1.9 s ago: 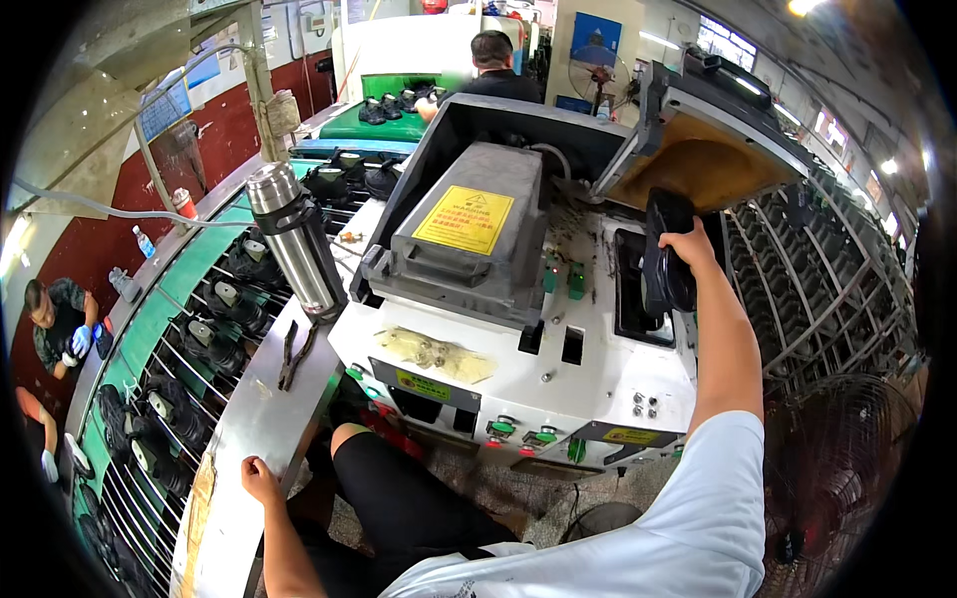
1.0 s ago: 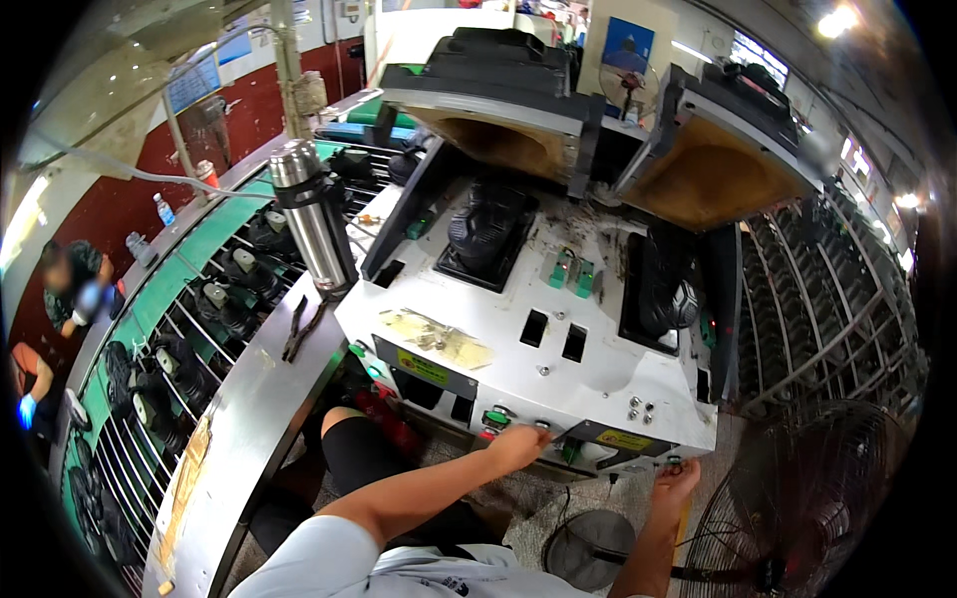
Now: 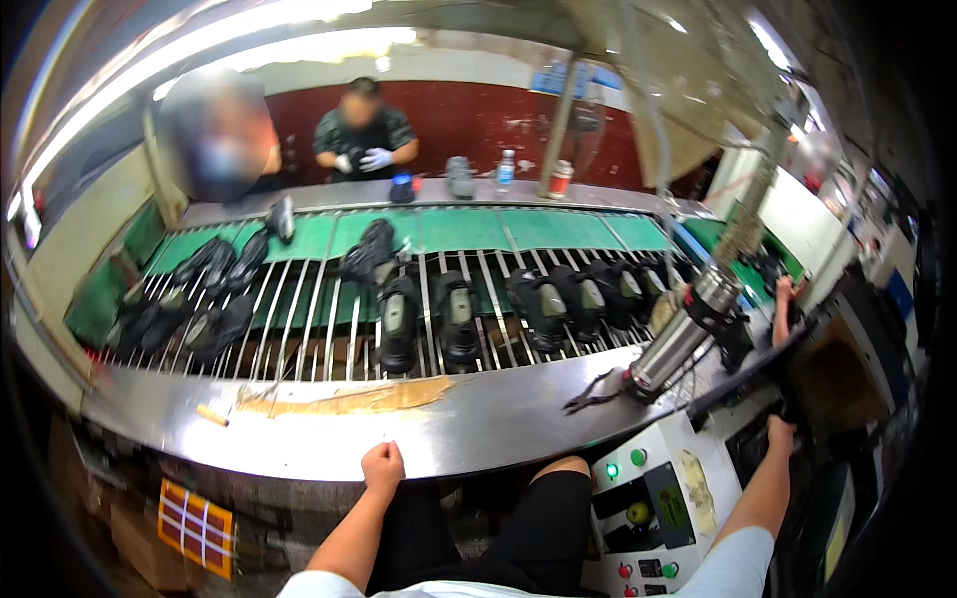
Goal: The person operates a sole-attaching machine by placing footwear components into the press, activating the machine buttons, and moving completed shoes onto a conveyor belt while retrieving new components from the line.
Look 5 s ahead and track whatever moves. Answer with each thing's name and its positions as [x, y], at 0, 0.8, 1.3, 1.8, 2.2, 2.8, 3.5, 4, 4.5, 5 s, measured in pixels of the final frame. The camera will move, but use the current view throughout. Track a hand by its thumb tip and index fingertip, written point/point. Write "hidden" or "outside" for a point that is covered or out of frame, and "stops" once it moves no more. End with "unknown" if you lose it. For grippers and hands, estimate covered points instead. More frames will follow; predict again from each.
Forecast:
black sneaker on a green last: [766, 437] [599, 401] [311, 411] [310, 409] [312, 361] [322, 320] [340, 319] stops
black sneaker with white string: [369, 251] [369, 251] [369, 251] [369, 251] [369, 251] [369, 251] [369, 251] [387, 247] [394, 251] [403, 482]
left hand: [393, 444]/[392, 458] [467, 462]/[455, 416] [308, 439]/[287, 421] [321, 452]/[285, 435] [324, 390]/[288, 382] [333, 353]/[301, 346] [387, 292]/[373, 295] [382, 281]/[378, 288] [385, 204]/[381, 216] [293, 488]/[281, 505]
right hand: [771, 421]/[790, 429] [573, 448]/[573, 425] [421, 456]/[424, 435] [477, 436]/[481, 426] [472, 392]/[474, 381] [460, 383]/[467, 381] [455, 388]/[462, 385] [452, 390]/[460, 388] [428, 392]/[437, 384] [425, 480]/[409, 453]

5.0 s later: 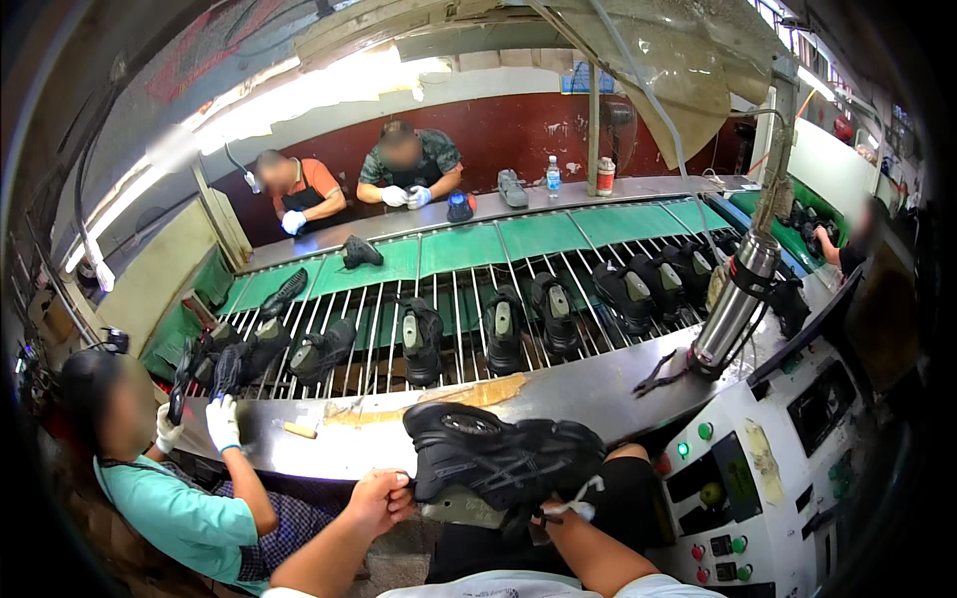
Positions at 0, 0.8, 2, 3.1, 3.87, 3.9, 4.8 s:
black sneaker on a green last: hidden hidden hidden hidden [818, 489] [804, 478] [387, 410]
black sneaker with white string: [501, 460] [562, 565] [831, 414] hidden hidden hidden hidden
left hand: [401, 476]/[388, 492] [572, 506]/[591, 514] [550, 438]/[552, 442] [611, 457]/[619, 454] [627, 525]/[646, 492] [633, 526]/[655, 485] [387, 431]/[366, 420]
right hand: [518, 467]/[504, 445] [585, 573]/[583, 511] [844, 392]/[866, 396] unknown

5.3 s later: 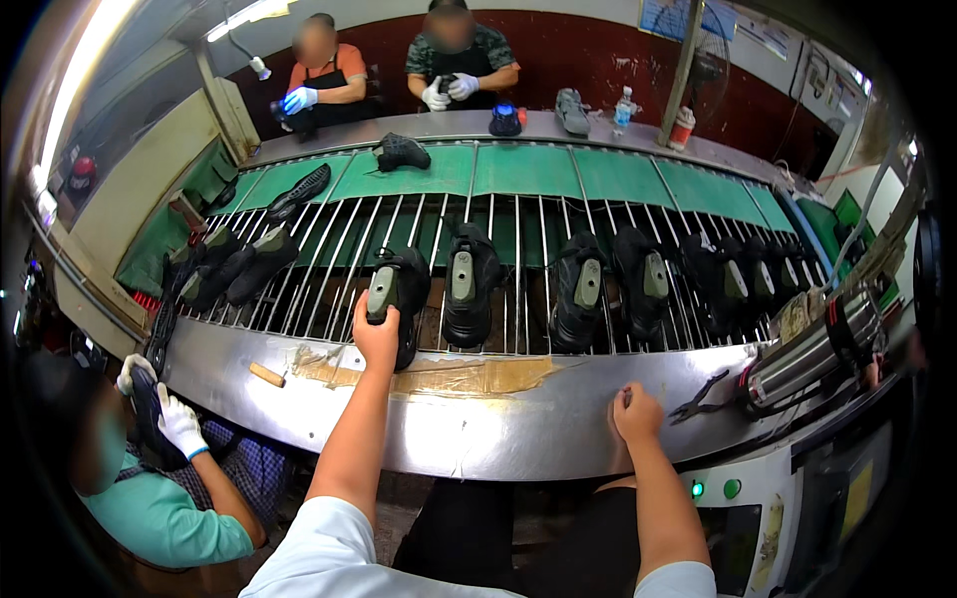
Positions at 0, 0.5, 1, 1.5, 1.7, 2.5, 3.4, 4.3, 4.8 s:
black sneaker on a green last: [395, 299] [413, 275] [421, 274] [447, 287] stops
black sneaker on a green last: [468, 284] [468, 284] [468, 284] [468, 284] [468, 284] [468, 284] [492, 267] [518, 292] [518, 292]
left hand: [389, 307]/[369, 292] [408, 295]/[388, 279] [408, 284]/[385, 266] [603, 281]/[591, 240] [598, 283]/[590, 246] [593, 277]/[580, 239] [506, 296]/[486, 260] [466, 374]/[460, 378] [456, 370]/[451, 374]
right hand: [622, 396]/[628, 391] [620, 394]/[627, 396] [616, 393]/[623, 398] [611, 395]/[619, 399] [611, 395]/[618, 399] [609, 393]/[617, 397] [619, 392]/[628, 400] [623, 389]/[630, 393] [723, 483]/[735, 471]

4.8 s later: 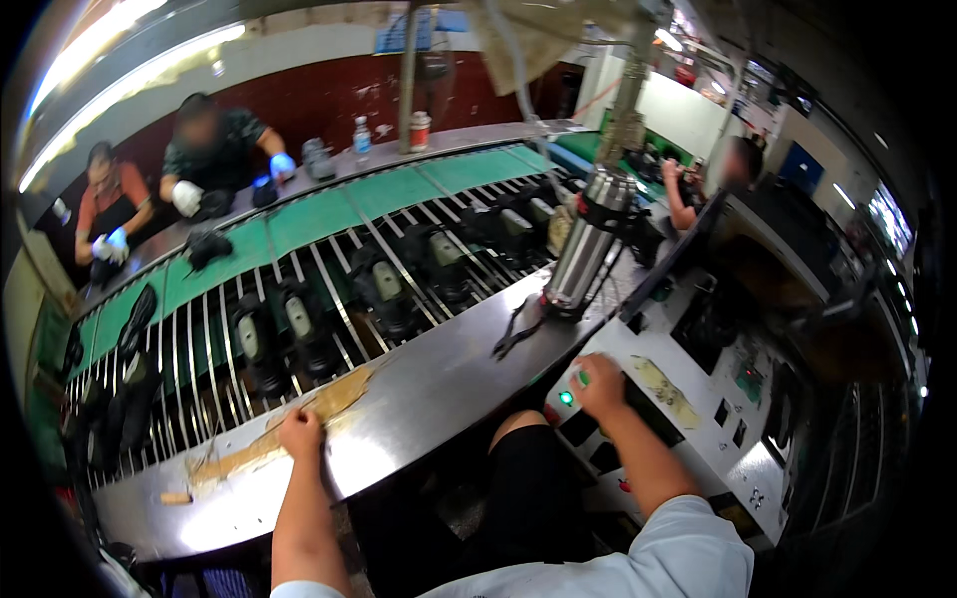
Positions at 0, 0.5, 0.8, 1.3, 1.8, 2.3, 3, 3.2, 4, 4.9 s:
black sneaker with white string: [721, 321] [713, 328] [719, 316] [758, 342] [394, 389] [279, 450] [235, 357] [245, 353] [261, 345] [261, 345]
left hand: [306, 412]/[305, 418] [315, 407]/[311, 414] [328, 401]/[325, 407] [367, 441]/[368, 442] [342, 486]/[335, 446] [291, 495]/[258, 496] [242, 374]/[216, 380] [254, 379]/[222, 382] [309, 429]/[281, 419] [307, 428]/[282, 420]
right hand: [575, 377]/[577, 363] [721, 309]/[742, 304] [731, 297]/[753, 308] [711, 363]/[720, 361] [406, 464]/[389, 438] [402, 368]/[410, 366] [421, 377]/[432, 380] [425, 375]/[437, 378] [424, 368]/[437, 371] [422, 368]/[433, 371]

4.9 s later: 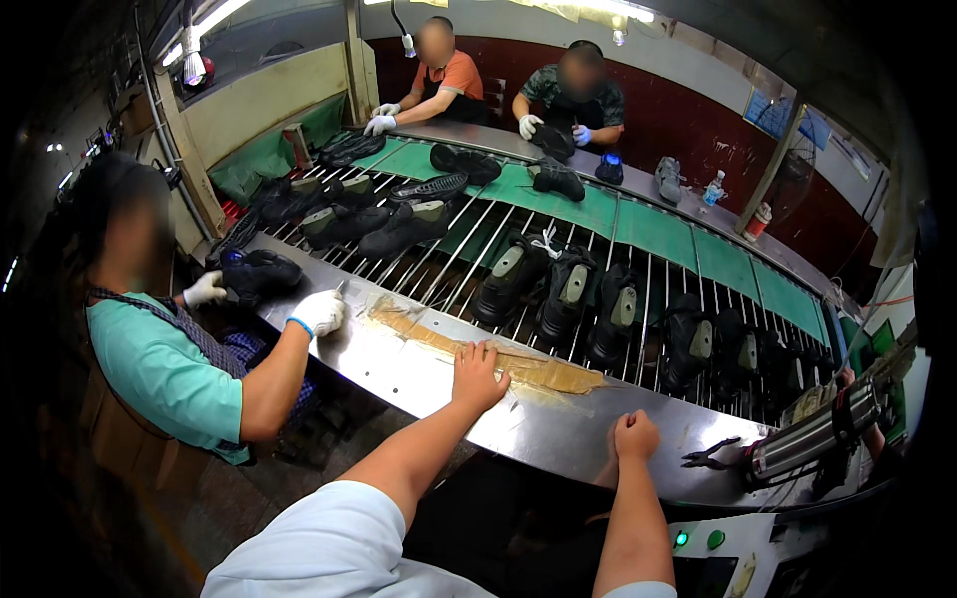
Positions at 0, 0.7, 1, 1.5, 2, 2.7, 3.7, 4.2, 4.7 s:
black sneaker with treaded sole: [552, 142] [552, 142] [552, 142] [552, 142] [552, 142] [552, 142] [552, 142] [552, 142] [567, 218]
right hand: [628, 416]/[632, 426] [625, 416]/[629, 425] [625, 415]/[630, 424] [625, 415]/[629, 424] [625, 414]/[629, 423] [626, 415]/[629, 424] [625, 417]/[628, 425] [611, 419]/[612, 426] [608, 417]/[609, 424]

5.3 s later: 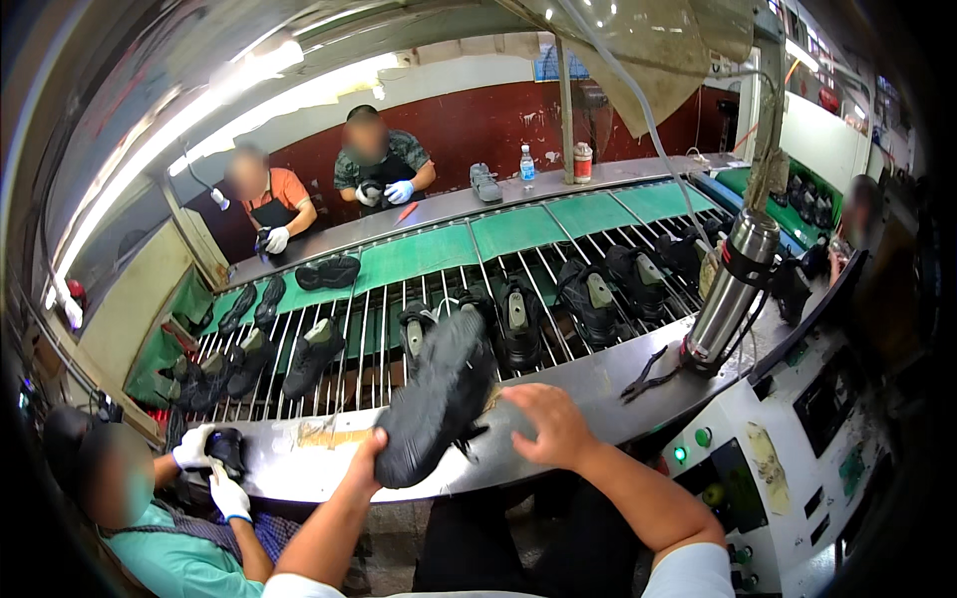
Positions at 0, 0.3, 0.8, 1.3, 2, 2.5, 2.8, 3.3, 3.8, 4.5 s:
black sneaker on a green last: [477, 311] [477, 311] [477, 311] [477, 311] [477, 311] [477, 311] [477, 311] [496, 332] [495, 331] [517, 327]
black sneaker with treaded sole: [435, 398] [503, 584] [751, 566] hidden hidden hidden hidden hidden hidden hidden
left hand: [383, 431]/[403, 424] [465, 587]/[476, 569] [588, 522]/[600, 531] [640, 549]/[625, 565] [659, 564]/[644, 571] [733, 586]/[730, 587] [642, 469]/[645, 467] [500, 324]/[483, 293] [505, 322]/[481, 295] [449, 380]/[434, 342]
right hand: [519, 430]/[505, 391] [559, 563]/[490, 548] outside/[787, 542] unknown

